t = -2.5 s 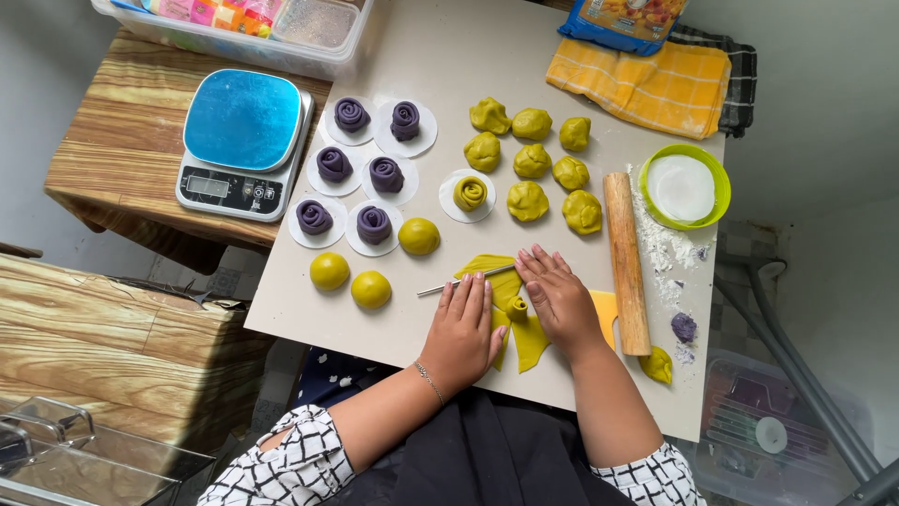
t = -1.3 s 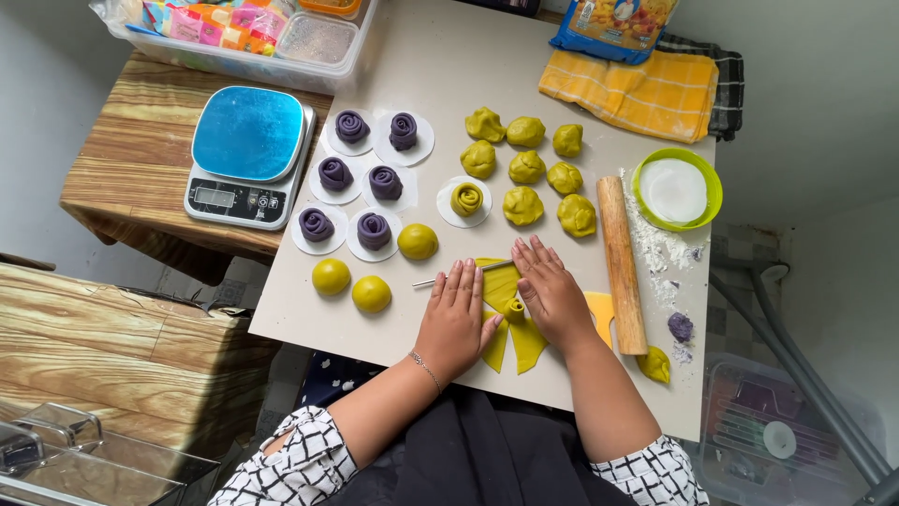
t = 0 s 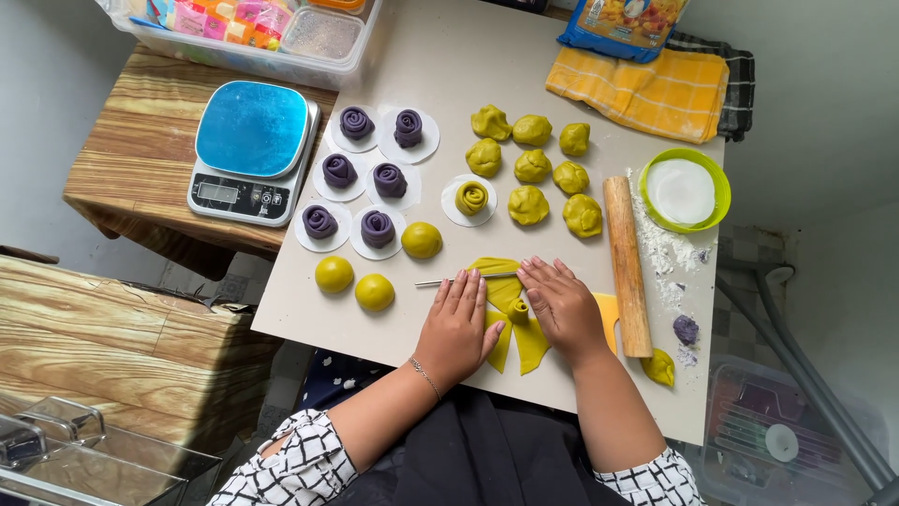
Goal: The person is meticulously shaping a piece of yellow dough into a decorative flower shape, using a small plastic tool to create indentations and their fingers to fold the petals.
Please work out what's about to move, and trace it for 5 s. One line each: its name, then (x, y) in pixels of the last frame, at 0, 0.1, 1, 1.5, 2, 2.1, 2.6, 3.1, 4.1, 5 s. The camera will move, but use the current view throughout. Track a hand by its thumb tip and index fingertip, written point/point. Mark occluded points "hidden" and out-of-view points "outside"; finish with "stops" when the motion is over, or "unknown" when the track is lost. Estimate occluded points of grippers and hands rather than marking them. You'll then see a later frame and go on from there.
left hand: (503, 323)/(485, 282) (503, 319)/(484, 277) (497, 320)/(479, 279) (497, 318)/(475, 277) (498, 317)/(475, 273) (497, 310)/(473, 267) (493, 331)/(481, 291) (501, 313)/(475, 269) (501, 305)/(472, 265) (498, 322)/(479, 283)
right hand: (528, 293)/(514, 272) (526, 289)/(514, 267) (529, 288)/(516, 264) (529, 285)/(519, 256) (523, 281)/(510, 258) (520, 275)/(508, 251) (538, 288)/(524, 268) (523, 274)/(513, 249) (515, 273)/(509, 244) (529, 270)/(521, 254)

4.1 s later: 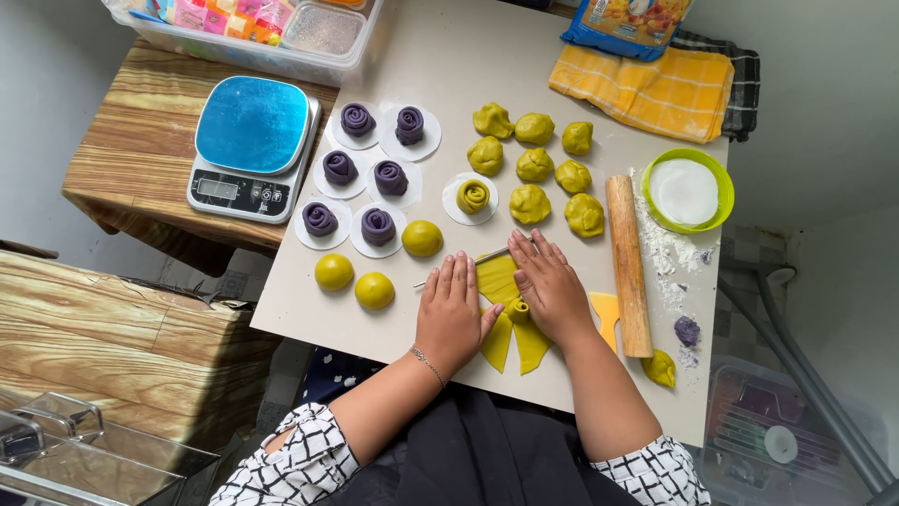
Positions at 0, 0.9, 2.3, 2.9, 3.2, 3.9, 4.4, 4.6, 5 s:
thin metal rod: (468, 266) (472, 275) (478, 297) (479, 286) (479, 282) (481, 274) (482, 269) stops
left hand: (501, 304)/(472, 263) (498, 322)/(479, 282) (500, 346)/(491, 306) (506, 330)/(492, 283) (510, 324)/(493, 275) (515, 309)/(495, 259) (515, 303)/(493, 250) (517, 300)/(493, 245) (521, 287)/(493, 233)
right hand: (515, 272)/(509, 243) (529, 269)/(521, 253) (541, 296)/(531, 296) (547, 289)/(533, 290) (547, 288)/(535, 285) (548, 281)/(537, 277) (550, 273)/(541, 276) (549, 269)/(542, 273) (548, 262)/(542, 266)

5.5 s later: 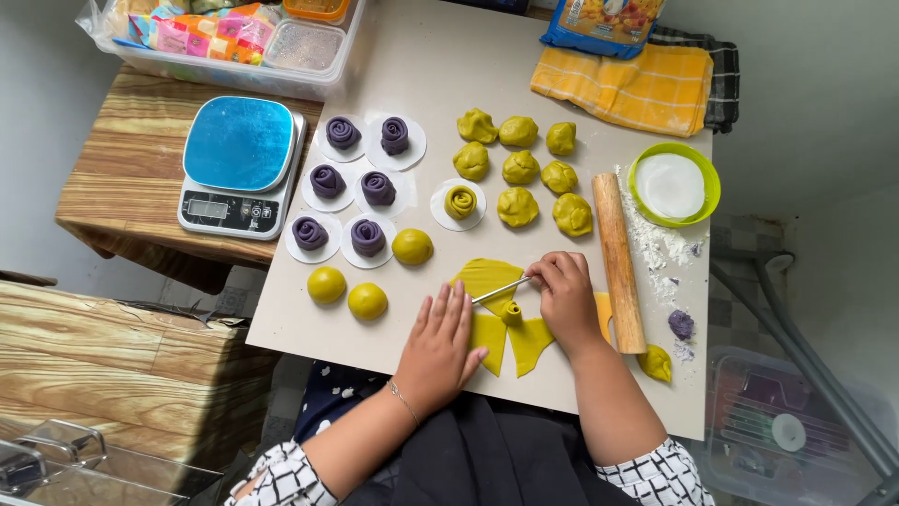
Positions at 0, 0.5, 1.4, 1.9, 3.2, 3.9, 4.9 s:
thin metal rod: (487, 295) (471, 296) (462, 285) (458, 275) (459, 267) (461, 267) (500, 269)
left hand: (487, 348)/(471, 297) (499, 351)/(479, 296) (515, 336)/(482, 280) (515, 317)/(474, 261) (501, 308)/(479, 263) (432, 281)/(437, 258) (465, 310)/(462, 269)
right hand: (536, 272)/(530, 278) (534, 276)/(520, 271) (538, 281)/(507, 260) (536, 280)/(502, 251) (528, 270)/(509, 254) (527, 273)/(516, 262) (547, 265)/(537, 268)

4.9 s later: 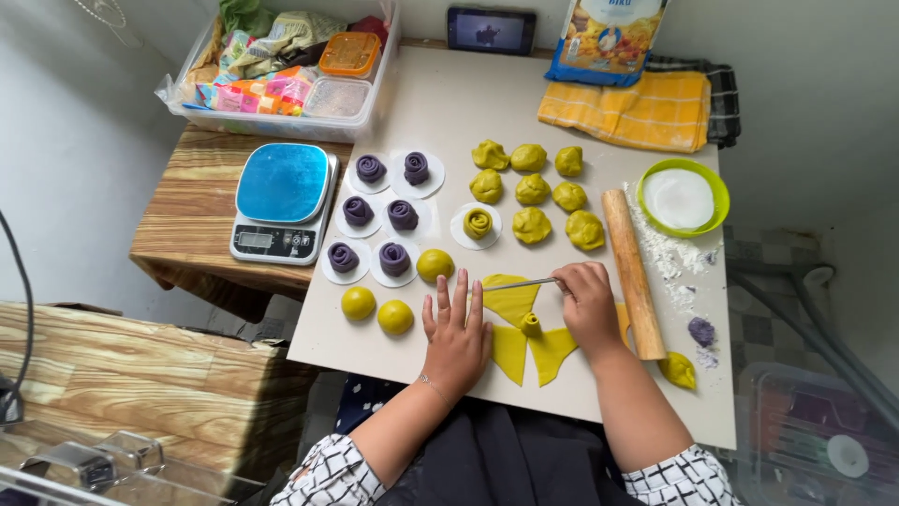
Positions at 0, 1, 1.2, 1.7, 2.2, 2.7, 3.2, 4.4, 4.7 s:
thin metal rod: (517, 284) (510, 311) (511, 316) (513, 313) (512, 315) (515, 312) (510, 311) (511, 304) (512, 298)
left hand: (485, 323)/(480, 283) (486, 329)/(497, 311) (489, 331)/(499, 315) (489, 330)/(502, 320) (488, 329)/(502, 319) (490, 328)/(506, 318) (495, 328)/(506, 321) (546, 366)/(517, 310) (548, 357)/(513, 299)
right hand: (561, 278)/(552, 281) (553, 291)/(544, 295) (551, 292)/(544, 298) (557, 294)/(545, 298) (558, 296)/(546, 302) (555, 300)/(542, 303) (554, 302)/(543, 302) (552, 293)/(541, 296) (556, 291)/(544, 290)

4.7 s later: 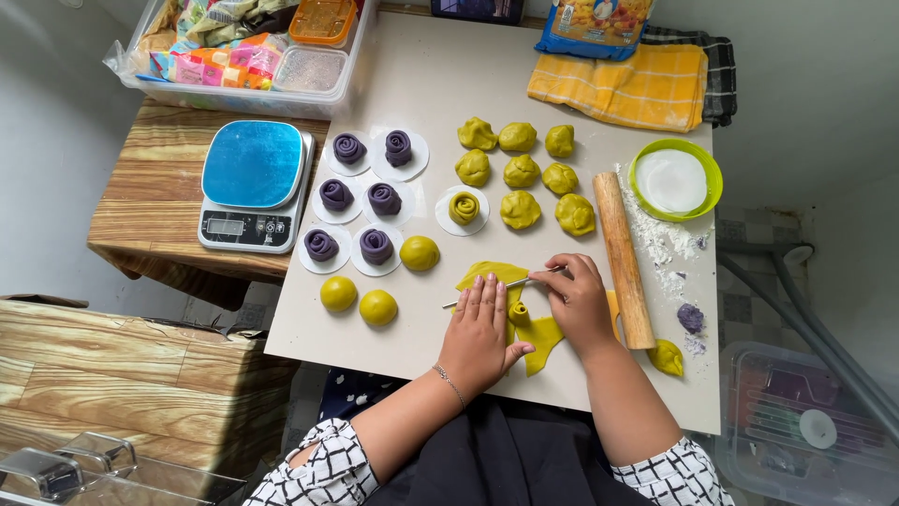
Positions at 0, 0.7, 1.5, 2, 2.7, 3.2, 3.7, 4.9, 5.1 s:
thin metal rod: (500, 287) (496, 282) (495, 275) (495, 267) (492, 264) (490, 259) (503, 273) (520, 239) (521, 240)
left hand: (537, 348)/(501, 288) (532, 341)/(507, 277) (536, 340)/(503, 279) (535, 317)/(500, 262) (529, 318)/(491, 264) (526, 302)/(490, 255) (479, 306)/(468, 269) (506, 300)/(480, 259) (508, 300)/(483, 260)
right hand: (546, 279)/(533, 279) (551, 272)/(539, 270) (552, 278)/(537, 268) (559, 277)/(538, 259) (558, 279)/(536, 258) (560, 274)/(535, 250) (563, 257)/(548, 261) (576, 250)/(566, 253) (575, 251)/(564, 253)

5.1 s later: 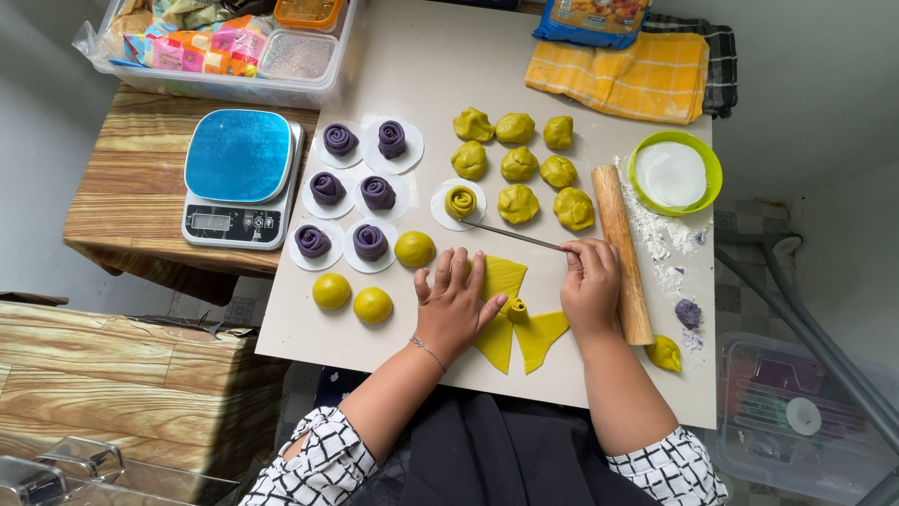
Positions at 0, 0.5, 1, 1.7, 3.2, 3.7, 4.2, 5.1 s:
thin metal rod: (518, 236) (519, 237) (523, 240) (525, 238) (520, 292) (520, 290) (523, 298) (509, 290)
left hand: (505, 297)/(479, 256) (503, 296)/(484, 253) (498, 294)/(476, 257) (492, 290)/(466, 257) (485, 302)/(497, 291) (485, 297)/(495, 289) (482, 295)/(494, 290) (500, 314)/(506, 287)
right hand: (574, 248)/(563, 250) (576, 250)/(564, 252) (580, 252)/(569, 254) (580, 253)/(569, 254) (561, 280)/(547, 286) (574, 279)/(557, 284) (580, 310)/(560, 307) (562, 311)/(546, 300)

